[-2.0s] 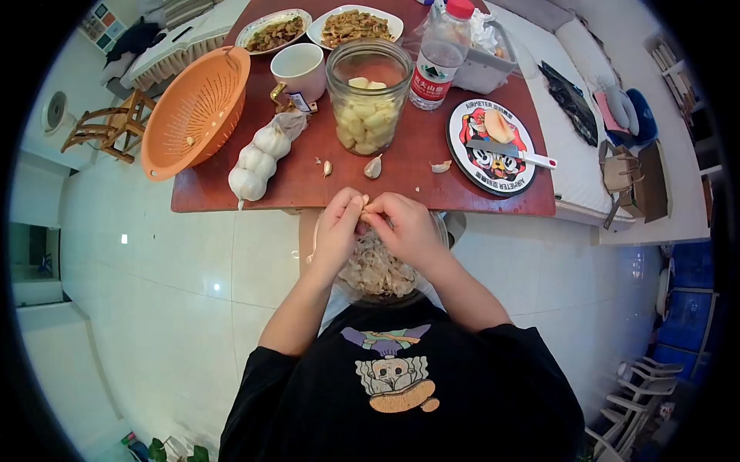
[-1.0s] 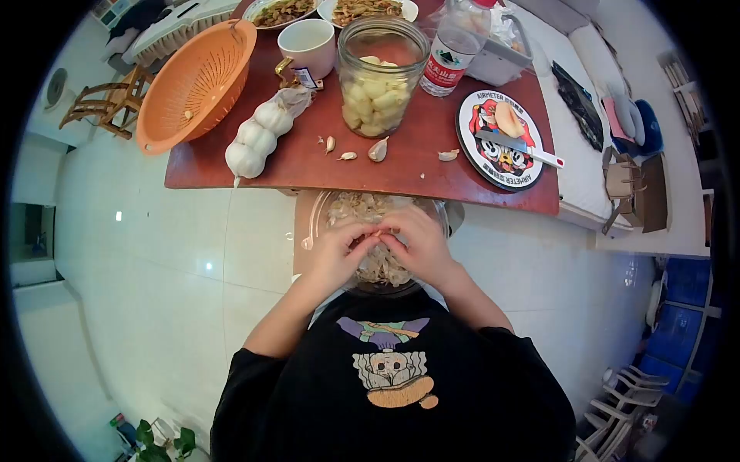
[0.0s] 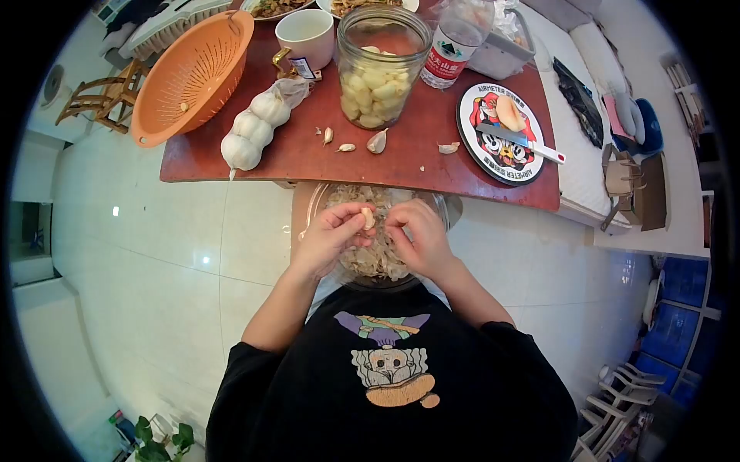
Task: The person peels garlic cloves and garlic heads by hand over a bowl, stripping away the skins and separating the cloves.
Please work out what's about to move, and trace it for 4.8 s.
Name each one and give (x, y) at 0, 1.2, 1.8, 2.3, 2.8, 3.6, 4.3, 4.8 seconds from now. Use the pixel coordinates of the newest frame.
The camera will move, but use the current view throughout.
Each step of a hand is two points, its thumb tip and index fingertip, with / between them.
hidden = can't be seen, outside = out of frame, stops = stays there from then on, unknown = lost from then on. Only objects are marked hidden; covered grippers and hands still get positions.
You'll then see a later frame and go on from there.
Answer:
slender garlic clove: (368, 218) (372, 220) (374, 222) (372, 224) (381, 229) (380, 224) (396, 211) (404, 207)
left hand: (362, 217)/(373, 209) (378, 226)/(375, 209) (380, 226)/(376, 215) (377, 229)/(374, 214) (371, 228)/(373, 221) (366, 222)/(368, 221) (373, 225)/(370, 224) (374, 234)/(371, 221)
right hand: (390, 228)/(392, 223) (385, 221)/(390, 213) (393, 224)/(399, 218) (387, 226)/(385, 216) (392, 231)/(388, 230) (386, 230)/(386, 222) (398, 219)/(392, 218) (407, 211)/(398, 210)

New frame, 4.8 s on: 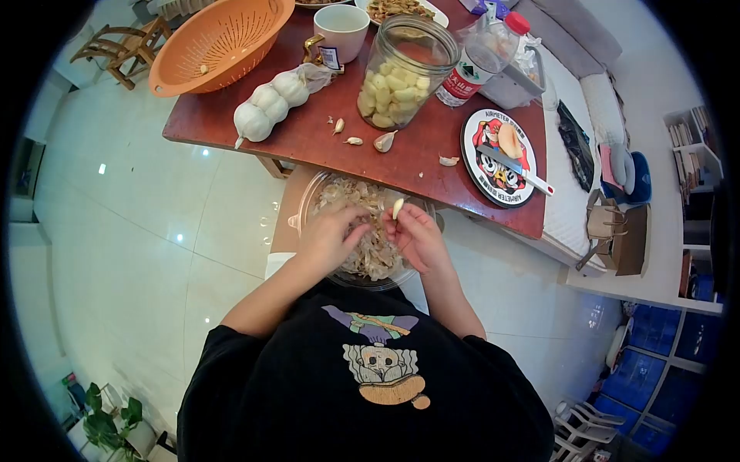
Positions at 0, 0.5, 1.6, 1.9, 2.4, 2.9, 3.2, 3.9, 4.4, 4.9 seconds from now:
slender garlic clove: (398, 208) (380, 219) hidden hidden hidden hidden hidden hidden hidden hidden
large garlic clove: (385, 142) (385, 142) (385, 142) (383, 145) (356, 222) (373, 213) (380, 215) (366, 208) (360, 199) (372, 173)
white-handled knife: (517, 167) (517, 167) (517, 167) (517, 167) (517, 167) (517, 167) (517, 167) (517, 167) (513, 166) (440, 181)
left hand: (365, 229)/(364, 216) (369, 223)/(370, 213) (364, 241)/(354, 234) (367, 229)/(367, 209) (358, 206)/(373, 199) (374, 215)/(377, 199) (376, 217)/(381, 195) (367, 215)/(375, 191) (355, 199)/(369, 188) (370, 178)/(363, 172)
right hand: (401, 212)/(391, 209) (383, 228)/(388, 214) (418, 146)/(418, 143) (383, 156)/(388, 134) (380, 209)/(378, 208) (389, 216)/(393, 208) (404, 213)/(407, 204) (495, 181)/(501, 166) (526, 184)/(528, 169) (444, 198)/(446, 187)

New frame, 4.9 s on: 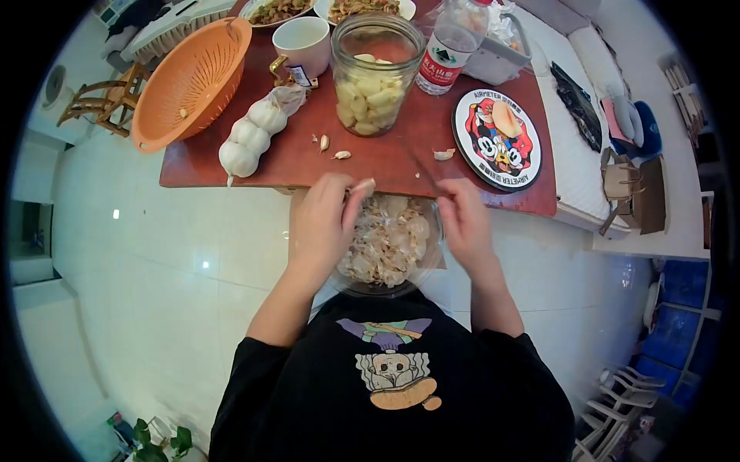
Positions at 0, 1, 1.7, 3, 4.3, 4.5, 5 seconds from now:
large garlic clove: (364, 186) (365, 174) (365, 167) (384, 205) (358, 238) stops
white-handled knife: (434, 182) (386, 179) (381, 166) (487, 153) stops
left hand: (361, 192)/(353, 187) (369, 175)/(362, 170) (368, 171)/(360, 165) (382, 217)/(375, 202) (360, 246)/(359, 229) (358, 249)/(360, 230) (349, 249)/(351, 238)
right hand: (441, 198)/(441, 186) (399, 198)/(403, 190) (392, 186)/(393, 173) (428, 214)/(437, 185) (375, 238)/(378, 232) stops

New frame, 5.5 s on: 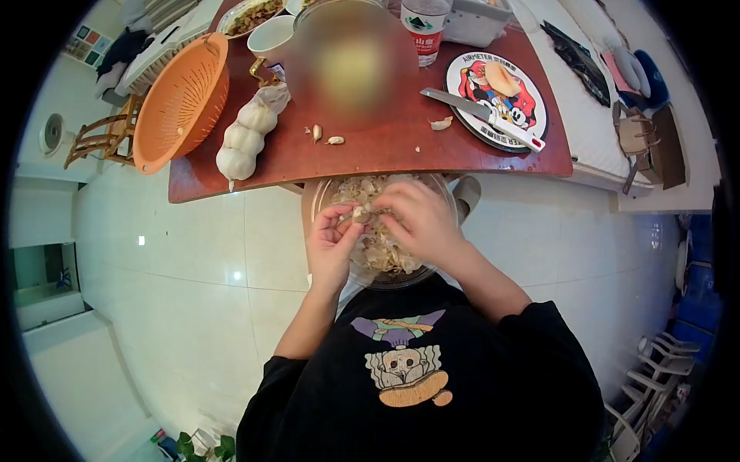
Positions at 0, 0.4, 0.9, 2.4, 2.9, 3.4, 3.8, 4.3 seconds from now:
left hand: (358, 226)/(348, 207) (368, 229)/(357, 207) (368, 234)/(352, 213) (370, 232)/(364, 211) (374, 234)/(371, 209) (358, 228)/(354, 204) (370, 232)/(365, 208) (372, 237)/(368, 214)

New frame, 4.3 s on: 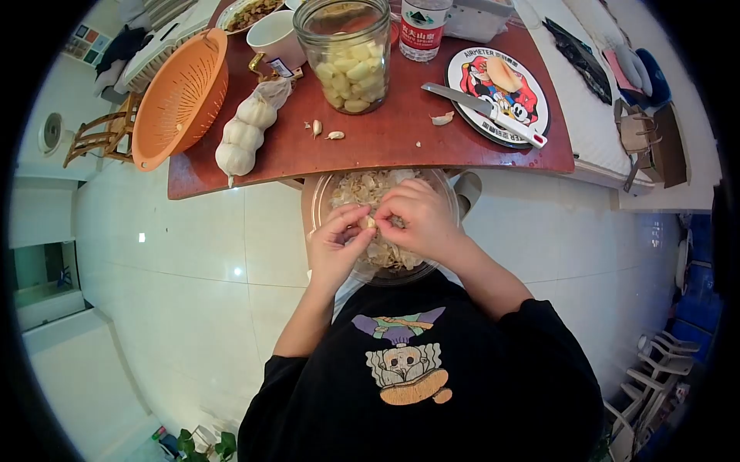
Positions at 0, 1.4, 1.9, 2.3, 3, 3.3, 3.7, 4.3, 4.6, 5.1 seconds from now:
left hand: (373, 233)/(369, 209) (379, 235)/(359, 219) (377, 238)/(362, 220) (382, 238)/(364, 220) (368, 228)/(345, 215) (375, 236)/(356, 222) (356, 229)/(354, 210) (365, 228)/(355, 210) stops
right hand: (385, 221)/(388, 219) (378, 230)/(380, 224) (381, 231)/(382, 224) (383, 222)/(387, 216) (379, 214)/(379, 206) (381, 222)/(385, 217) (398, 206)/(401, 199) (382, 224)/(384, 219) stops

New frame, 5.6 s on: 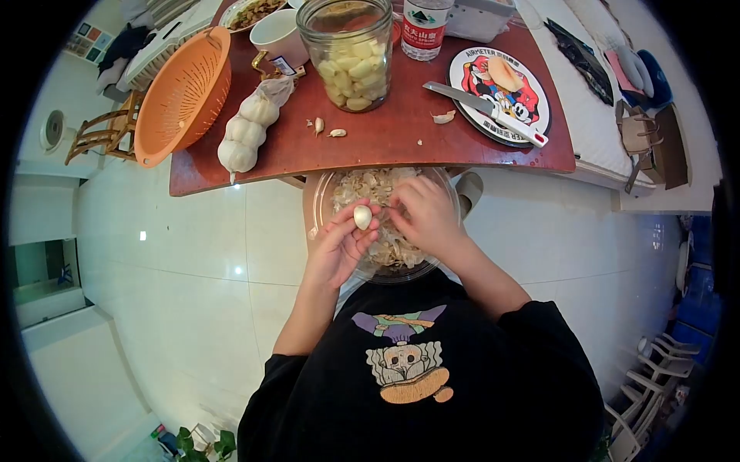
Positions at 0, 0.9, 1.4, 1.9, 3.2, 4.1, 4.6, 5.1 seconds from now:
left hand: (352, 217)/(364, 198) (364, 230)/(365, 206) (363, 229)/(367, 206) (359, 226)/(360, 207) (334, 211)/(354, 196) (368, 233)/(362, 203) (358, 227)/(360, 205) (344, 221)/(347, 198)
right hand: (390, 212)/(400, 208) (381, 231)/(387, 222) (385, 230)/(391, 219) (386, 226)/(391, 216) (392, 215)/(396, 208) (381, 228)/(392, 219) (387, 228)/(393, 219) (390, 218)/(390, 211)

